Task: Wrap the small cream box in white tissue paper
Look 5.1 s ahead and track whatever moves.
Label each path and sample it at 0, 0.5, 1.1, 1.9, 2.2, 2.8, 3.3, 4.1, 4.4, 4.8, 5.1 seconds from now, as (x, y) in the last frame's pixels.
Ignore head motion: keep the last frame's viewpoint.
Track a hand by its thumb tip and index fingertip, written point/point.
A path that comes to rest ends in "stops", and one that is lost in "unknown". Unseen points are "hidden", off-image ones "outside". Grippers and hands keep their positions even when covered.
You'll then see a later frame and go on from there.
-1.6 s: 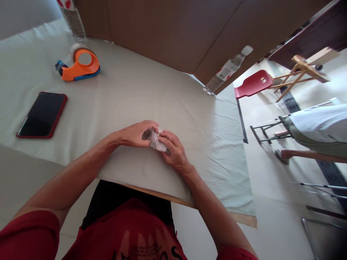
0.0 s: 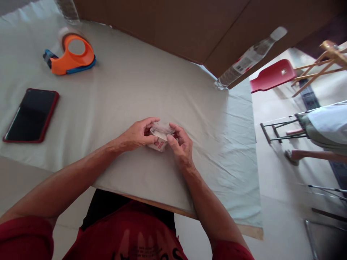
white tissue paper: (160, 133) (159, 140) (161, 141) (158, 141) (157, 141) (158, 141) (157, 140) (159, 136) (162, 130) (163, 128) (159, 124)
left hand: (158, 139)/(161, 121) (160, 142)/(165, 133) (161, 143)/(165, 131) (160, 134)/(159, 135) (159, 133)/(158, 134) (159, 133)/(159, 132) (150, 122)/(152, 114) (159, 144)/(162, 121) (162, 142)/(163, 112) (157, 127)/(161, 123) (153, 124)/(156, 125)
right hand: (165, 136)/(167, 125) (167, 132)/(163, 136) (167, 133)/(164, 135) (155, 147)/(158, 132) (155, 146)/(157, 132) (154, 146)/(160, 130) (154, 148)/(167, 122) (162, 128)/(160, 130) (169, 111)/(167, 116) (181, 91)/(178, 98) (160, 129)/(170, 117)

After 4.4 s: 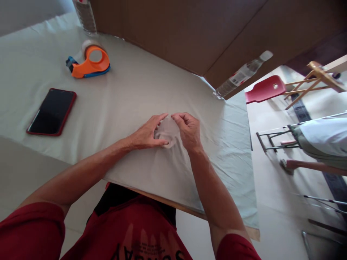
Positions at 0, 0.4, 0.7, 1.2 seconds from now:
left hand: (167, 142)/(169, 115) (163, 128)/(166, 126) (159, 126)/(162, 127) (162, 130)/(156, 124)
right hand: (175, 115)/(172, 119) (185, 99)/(182, 104) (166, 130)/(175, 121) (180, 129)/(175, 131)

